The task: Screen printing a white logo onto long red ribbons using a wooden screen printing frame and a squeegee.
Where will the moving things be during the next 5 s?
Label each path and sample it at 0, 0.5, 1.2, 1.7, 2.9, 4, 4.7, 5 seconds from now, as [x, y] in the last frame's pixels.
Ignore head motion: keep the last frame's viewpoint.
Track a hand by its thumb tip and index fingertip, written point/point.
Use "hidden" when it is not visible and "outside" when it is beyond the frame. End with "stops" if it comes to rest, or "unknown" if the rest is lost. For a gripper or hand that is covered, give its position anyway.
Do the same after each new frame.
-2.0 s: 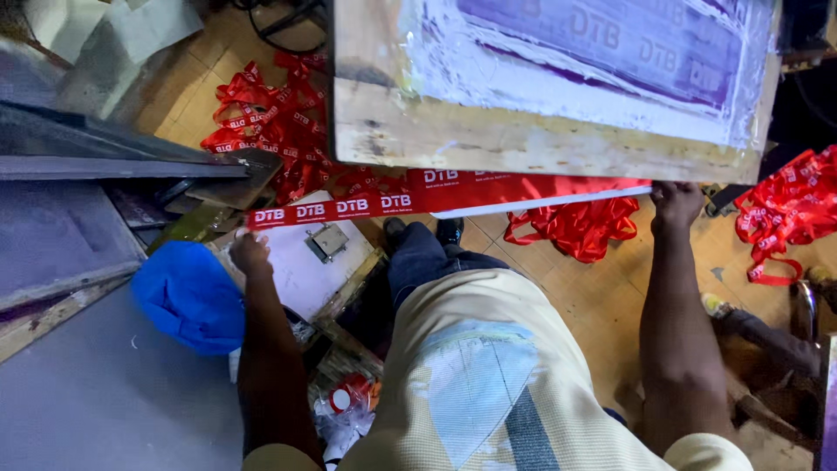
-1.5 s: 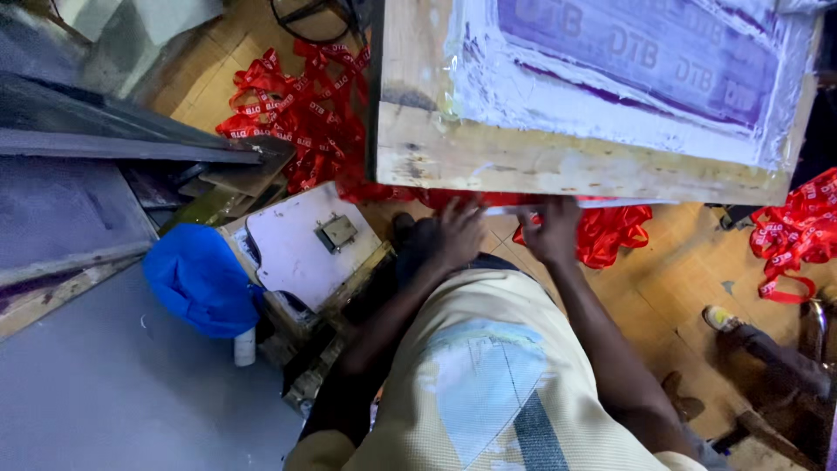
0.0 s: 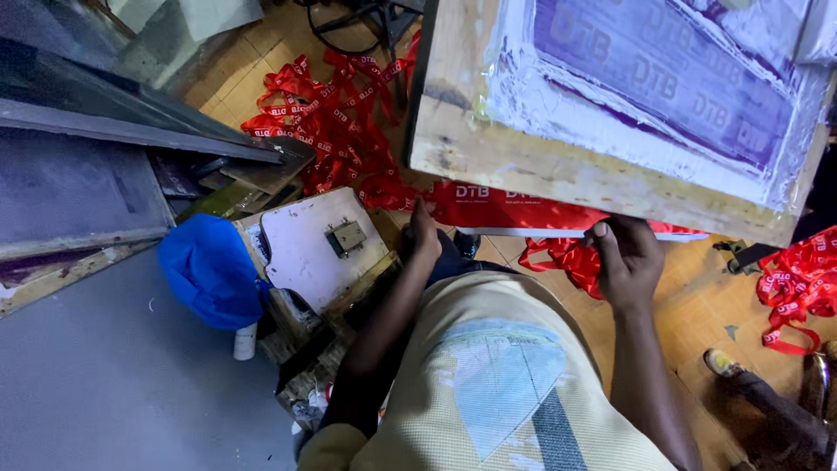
wooden screen printing frame: [628, 85] [630, 109] [630, 109] [630, 109] [630, 109] [630, 109] [630, 109] [640, 98]
long red ribbon: [504, 194] [558, 208] [582, 218] [609, 249] [498, 223] [539, 210] [577, 243] [577, 243]
left hand: [416, 197]/[429, 196] [441, 204]/[437, 205] [450, 207]/[454, 208] [409, 208]/[408, 197] [265, 213]/[271, 216] [335, 198]/[323, 208] [435, 238]/[425, 213] [475, 250]/[475, 254]
right hand: [597, 225]/[600, 220] [707, 211]/[696, 214] [727, 219]/[740, 213] [798, 262]/[791, 267] [709, 221]/[713, 229] [713, 232]/[760, 245] [620, 237]/[630, 224] [612, 229]/[663, 231]

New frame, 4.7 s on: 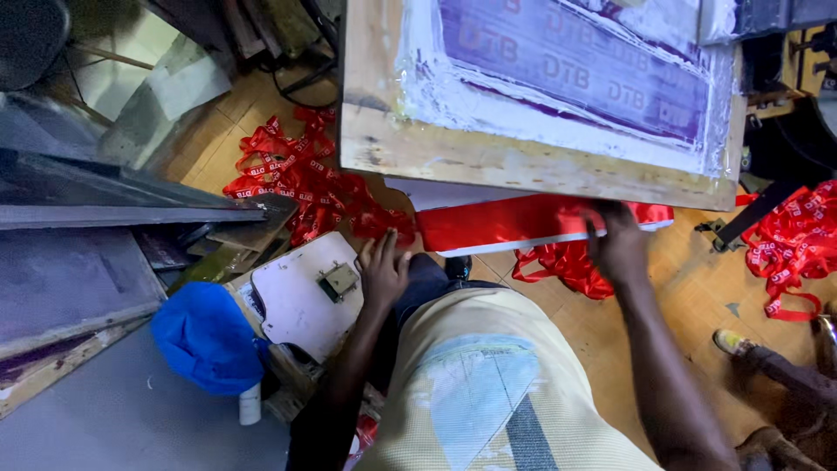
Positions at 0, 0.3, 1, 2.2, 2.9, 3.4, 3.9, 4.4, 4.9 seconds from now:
wooden screen printing frame: [549, 72] [545, 75] [543, 90] [496, 140] [488, 128] [479, 137] [494, 140] [495, 138] [500, 155]
ink-covered squeegee: [745, 20] [745, 20] [745, 20] [603, 148] [407, 157] [544, 157] [495, 180] [586, 177] [404, 201]
left hand: [409, 253]/[396, 230] [447, 255]/[449, 260] [371, 253]/[356, 238] [377, 232]/[391, 249] [382, 225]/[396, 246] [383, 231]/[393, 244] [384, 234]/[383, 236] [393, 239]/[386, 226] [385, 248]/[397, 252]
right hand: [581, 218]/[587, 205] [555, 200]/[597, 190] [653, 184]/[656, 176] [599, 150]/[616, 153] [433, 173]/[432, 167] [551, 173]/[564, 160] [505, 209]/[511, 187] [589, 190]/[605, 185] [404, 233]/[420, 215]

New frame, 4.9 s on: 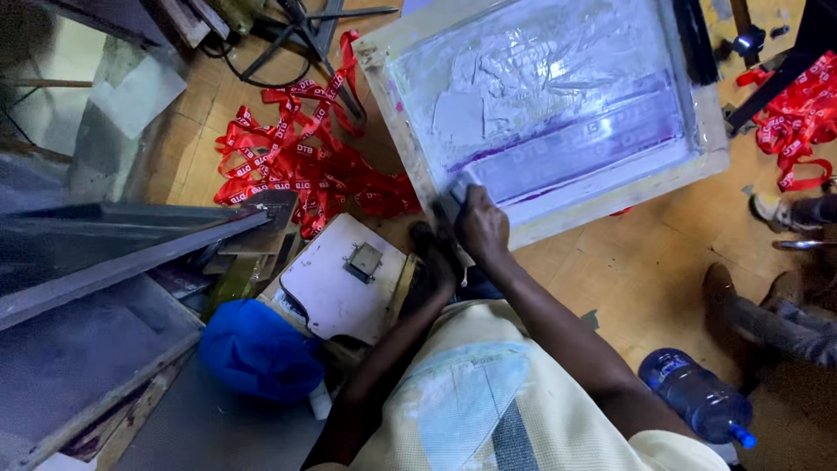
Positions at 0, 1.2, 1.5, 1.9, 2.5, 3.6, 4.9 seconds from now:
wooden screen printing frame: [539, 107] [538, 107] [537, 109] [534, 109] [548, 112] [724, 93] [754, 86]
ink-covered squeegee: [462, 191] [518, 175] [452, 193] [505, 181] [677, 44] outside outside
left hand: [432, 232]/[441, 230] [443, 235]/[441, 234] [441, 236]/[439, 240] [445, 236]/[448, 242] [446, 243]/[451, 254] [478, 192]/[479, 215] [469, 222]/[474, 219]
right hand: [458, 218]/[470, 195] [528, 194]/[536, 179] [463, 217]/[469, 201] [513, 196]/[528, 181] [664, 47]/[686, 35] [666, 229]/[670, 230] [743, 161]/[750, 155]

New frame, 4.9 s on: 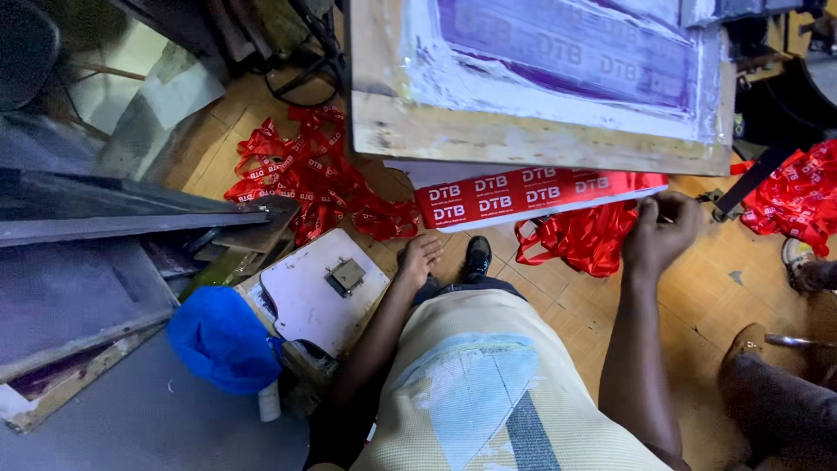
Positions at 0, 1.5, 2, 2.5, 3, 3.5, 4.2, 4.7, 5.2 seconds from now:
long red ribbon: [536, 200] [584, 206] [504, 211] [468, 220] [465, 219] [468, 218] [465, 217] [468, 218] [461, 217]
left hand: [428, 236]/[436, 236] [419, 227]/[415, 223] [295, 250]/[290, 248] [264, 263]/[263, 267] [268, 259]/[265, 265] [271, 262]/[271, 265] [276, 261]/[277, 264] [277, 261]/[277, 262] [282, 261]/[284, 264]
right hand: [652, 203]/[656, 198] [775, 220]/[766, 219] [699, 177]/[707, 185] [638, 198]/[642, 192] [650, 183]/[662, 195] [649, 183]/[659, 194] [658, 193]/[661, 188] [654, 183]/[671, 192] [659, 189]/[680, 190]

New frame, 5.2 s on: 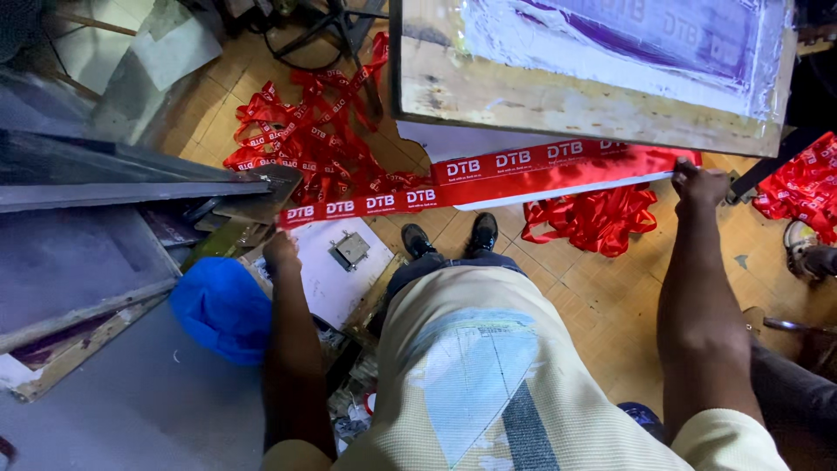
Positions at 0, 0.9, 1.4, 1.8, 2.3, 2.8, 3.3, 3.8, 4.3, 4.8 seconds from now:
wooden screen printing frame: [595, 59] [606, 63] [609, 66] outside stops
long red ribbon: [484, 190] [567, 152] stops
long red ribbon: [556, 153] [556, 153] [556, 153] [556, 153] [553, 157] [563, 158] [604, 158] [524, 171] [489, 168] [485, 168]
left hand: [285, 231]/[286, 234] [418, 220]/[416, 207] [424, 192]/[430, 199] [421, 181]/[428, 195] [421, 186]/[432, 197] [435, 193]/[434, 194] [437, 183]/[440, 186] [303, 212]/[305, 203] [265, 213]/[273, 213] [257, 214]/[265, 215]
right hand: [687, 168]/[710, 170] [620, 179]/[625, 179] [620, 190]/[628, 190] [613, 166]/[610, 162] [706, 125]/[703, 145] [708, 137]/[717, 142] [779, 167]/[784, 147] [734, 142]/[742, 143] [693, 130]/[709, 148] [686, 133]/[707, 154]

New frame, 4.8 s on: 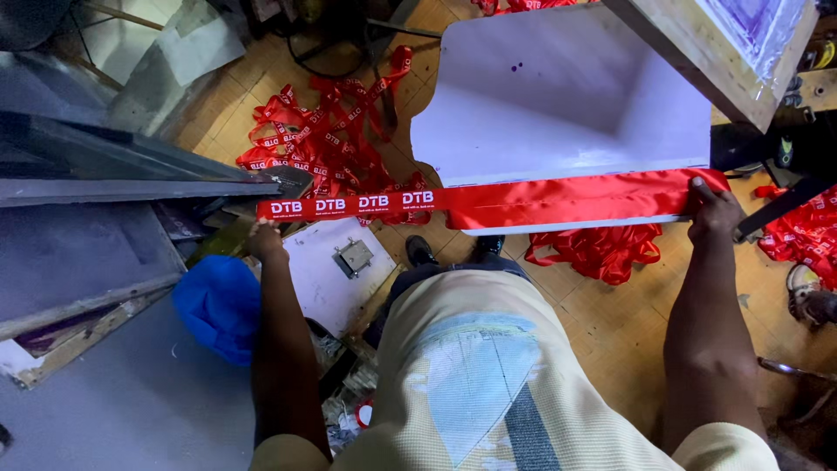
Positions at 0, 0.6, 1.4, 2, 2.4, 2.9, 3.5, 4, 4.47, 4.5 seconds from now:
long red ribbon: [490, 195] [497, 192] [492, 196] [571, 185] stops
left hand: [262, 219]/[271, 221] [269, 217]/[272, 218] [286, 228]/[278, 226] [474, 222]/[479, 198] [452, 229]/[448, 230] [461, 227]/[455, 230] [460, 222]/[455, 225] stops
right hand: [692, 175]/[711, 198] [692, 175]/[712, 195] [689, 173]/[714, 192] [520, 217]/[527, 199] [625, 206]/[636, 195] [537, 233]/[548, 218] [509, 238]/[515, 217] [508, 237]/[515, 215] [467, 250]/[466, 223] [463, 250]/[461, 224]

